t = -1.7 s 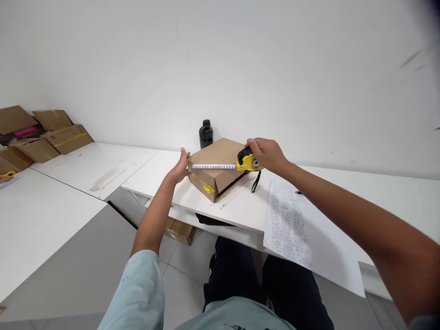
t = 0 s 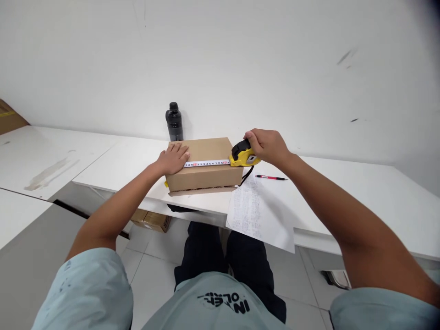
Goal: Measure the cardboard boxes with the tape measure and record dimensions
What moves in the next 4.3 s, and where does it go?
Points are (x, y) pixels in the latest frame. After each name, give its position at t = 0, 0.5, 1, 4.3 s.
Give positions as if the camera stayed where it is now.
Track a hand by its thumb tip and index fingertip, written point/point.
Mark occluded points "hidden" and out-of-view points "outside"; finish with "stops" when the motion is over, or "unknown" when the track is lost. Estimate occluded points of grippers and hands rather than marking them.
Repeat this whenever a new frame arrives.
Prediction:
yellow and black tape measure: (244, 154) (261, 153) (254, 154) (257, 152)
red pen: (271, 178) (271, 178) (271, 178) (288, 177)
right hand: (247, 132)/(244, 144) (263, 133)/(261, 144) (253, 133)/(252, 144) (265, 182)/(266, 185)

